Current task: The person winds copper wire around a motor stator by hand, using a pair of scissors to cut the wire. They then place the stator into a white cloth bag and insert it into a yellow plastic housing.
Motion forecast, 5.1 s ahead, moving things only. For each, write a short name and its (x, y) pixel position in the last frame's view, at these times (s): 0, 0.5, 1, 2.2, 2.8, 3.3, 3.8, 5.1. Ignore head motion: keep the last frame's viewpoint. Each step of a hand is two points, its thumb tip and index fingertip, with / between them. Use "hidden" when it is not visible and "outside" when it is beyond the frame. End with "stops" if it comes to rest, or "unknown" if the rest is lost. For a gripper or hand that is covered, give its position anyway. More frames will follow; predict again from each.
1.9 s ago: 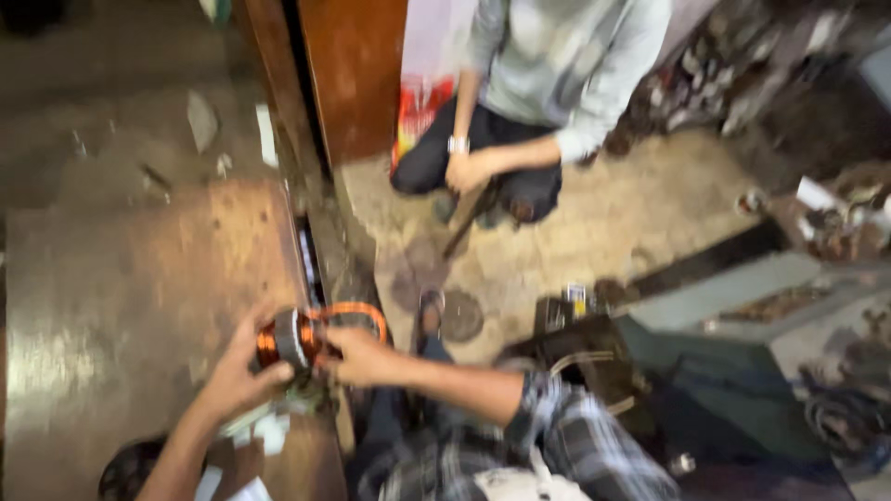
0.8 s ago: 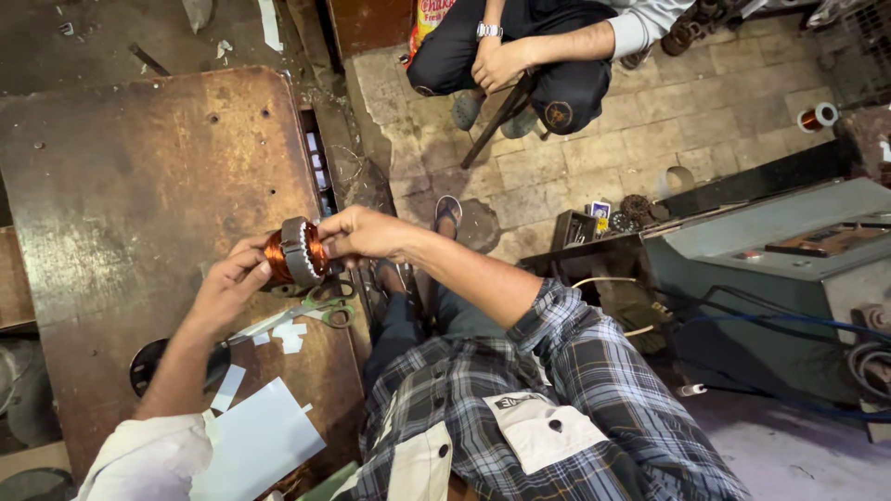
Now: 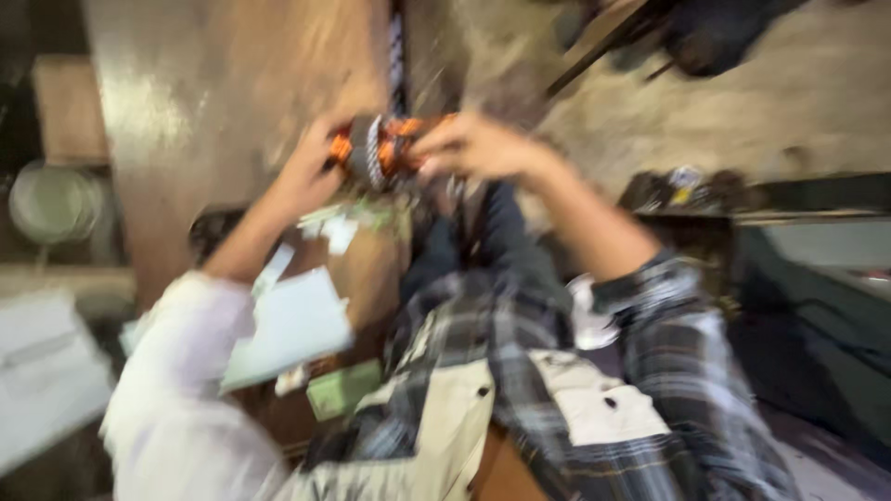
loose copper wire coil loop: (425, 128) (432, 125) (429, 148) (436, 147) stops
small white insulation paper piece: (338, 234) (338, 234) (338, 234) (338, 234) (338, 234) (342, 236) (403, 266) (393, 176)
left hand: (345, 162)/(360, 128) (370, 161)/(372, 140) (367, 166)/(371, 142) (346, 183)/(350, 164) (343, 218)/(332, 192) (380, 254)/(348, 231) (400, 266)/(395, 257) (371, 193)/(344, 148)
right hand: (430, 170)/(414, 154) (422, 183)/(389, 147) (431, 186)/(413, 172) (394, 168)/(391, 169) (405, 190)/(391, 171) (436, 239)/(429, 225) (418, 275)/(409, 254) (411, 172)/(405, 162)

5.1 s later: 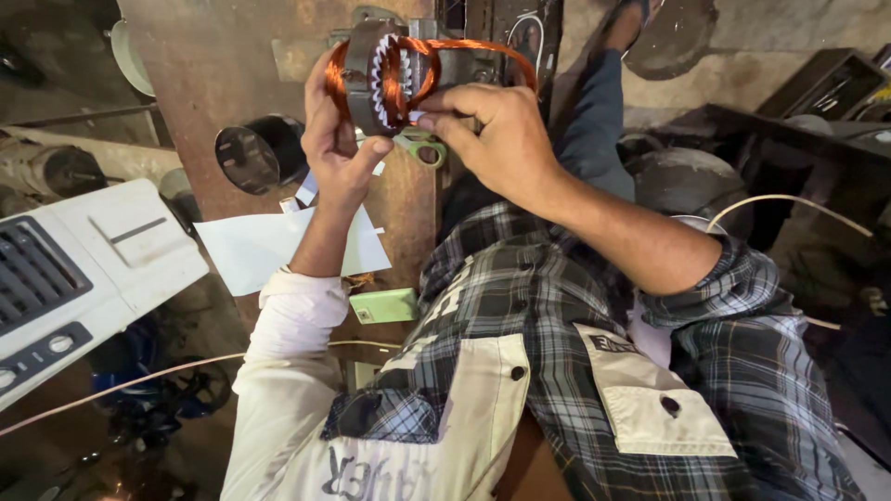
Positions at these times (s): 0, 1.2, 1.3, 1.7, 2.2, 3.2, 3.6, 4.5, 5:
left hand: (385, 144)/(356, 74) (394, 141)/(368, 74) (394, 143)/(367, 77) (306, 106)/(336, 72) (348, 64)/(351, 34) (369, 42)/(380, 4) (375, 36)/(384, 2) (386, 45)/(388, 8) (387, 50)/(388, 18)
right hand: (432, 122)/(426, 106) (424, 113)/(419, 106) (424, 116)/(419, 106) (423, 139)/(419, 123) (440, 130)/(420, 104) (468, 81)/(422, 73) (482, 47)/(437, 47) (468, 78)/(429, 72) (450, 92)/(413, 82)

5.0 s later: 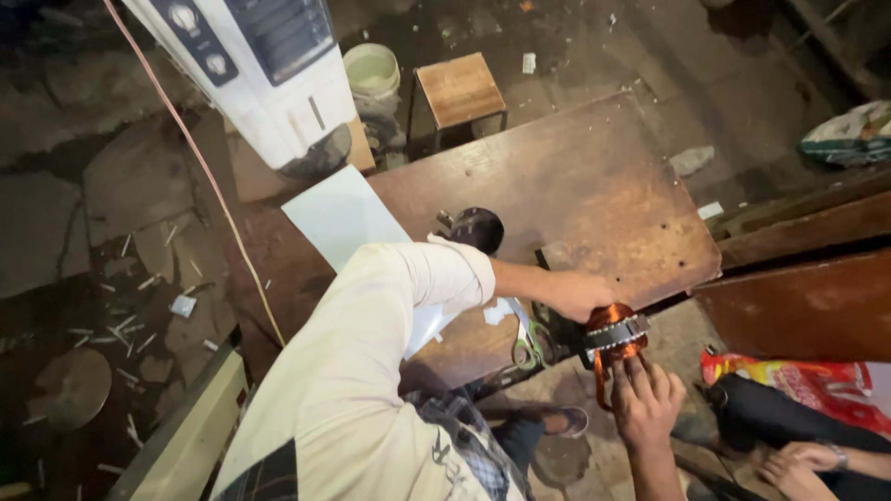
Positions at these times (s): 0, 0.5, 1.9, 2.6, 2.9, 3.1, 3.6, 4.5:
left hand: (595, 324)/(612, 321) (602, 319)/(628, 317) (605, 322)/(628, 319) (612, 318)/(629, 311) (609, 328)/(631, 321) (609, 317)/(633, 311) stops
right hand: (620, 382)/(619, 360) (619, 380)/(618, 357) (617, 355)/(654, 336) (615, 349)/(641, 334) (621, 360)/(644, 361) (619, 357)/(640, 358) (625, 357)/(650, 342) (641, 365)/(657, 348)

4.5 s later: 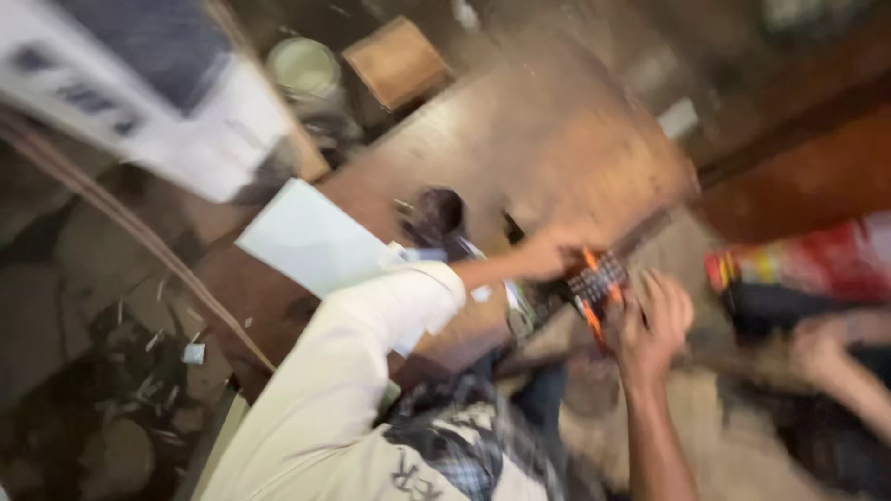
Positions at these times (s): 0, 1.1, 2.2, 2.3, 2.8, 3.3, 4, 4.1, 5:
left hand: (586, 264)/(605, 253) (572, 270)/(585, 259) (568, 263)/(571, 264) (567, 262)/(571, 265) (572, 264)/(580, 265) (571, 276)/(576, 272) (569, 274)/(586, 248) (569, 276)/(587, 252) (591, 260)/(604, 242)
right hand: (623, 302)/(635, 282) (598, 326)/(597, 301) (612, 326)/(618, 307) (614, 311)/(634, 296) (613, 310)/(639, 291) (590, 367)/(598, 347) (602, 307)/(630, 284) (602, 307)/(631, 283) (629, 288)/(634, 279)

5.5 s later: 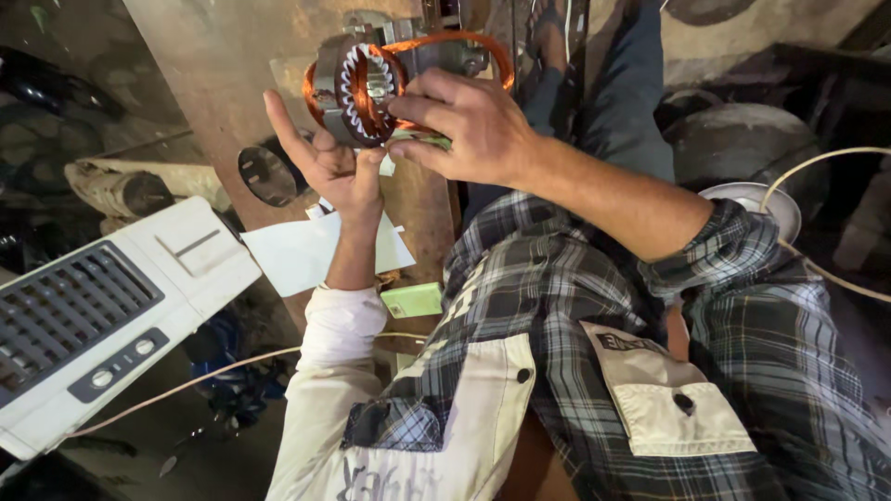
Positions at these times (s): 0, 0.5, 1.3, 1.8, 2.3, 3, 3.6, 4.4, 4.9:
loose copper wire coil loop: (457, 63) (457, 63) (457, 63) (455, 115) (435, 139) (456, 141) (439, 102) (423, 60) (454, 61)
left hand: (376, 147)/(268, 108) (379, 130)/(275, 108) (497, 156)/(470, 109) (498, 218)/(502, 165) (436, 247)/(471, 196) (531, 231)/(511, 175) (427, 167)/(418, 148) (404, 98)/(415, 77) (454, 201)/(405, 145)
right hand: (402, 156)/(395, 106) (418, 165)/(406, 85) (559, 57)/outside (534, 74)/(483, 53) (478, 67)/(464, 37) (476, 114)/(432, 113) (417, 90)/(405, 62) (412, 142)/(430, 69) (486, 127)/(444, 31)

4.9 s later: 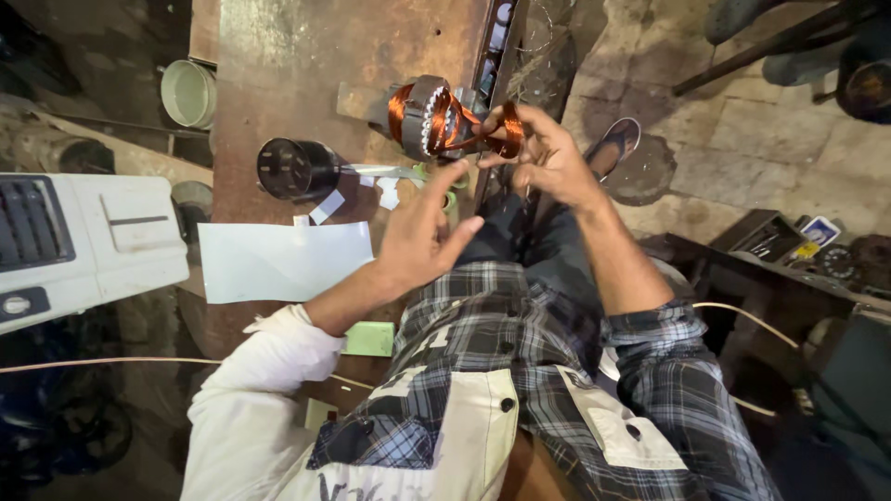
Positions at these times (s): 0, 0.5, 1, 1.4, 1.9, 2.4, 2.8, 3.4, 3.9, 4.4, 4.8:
loose copper wire coil loop: (494, 135) (489, 131) (484, 127) (480, 137) (472, 113) (473, 116) (490, 144) (476, 170) (476, 170) (476, 170) hidden
left hand: (474, 223)/(455, 167) (476, 228)/(487, 219) (462, 219)/(447, 191) (478, 185)/(467, 140) (463, 132)/(473, 131) (465, 123)/(474, 127) (480, 193)/(495, 162) (433, 249)/(413, 208) (419, 216)/(393, 179) (467, 125)/(431, 72) (472, 118)/(429, 68)
right hand: (513, 178)/(504, 108) (497, 158)/(507, 110) (482, 157)/(503, 114) (473, 174)/(494, 131) (458, 182)/(478, 149) (522, 166)/(506, 169) (504, 163)/(506, 130) (591, 204)/(607, 171) (620, 152)/(621, 136) outside outside

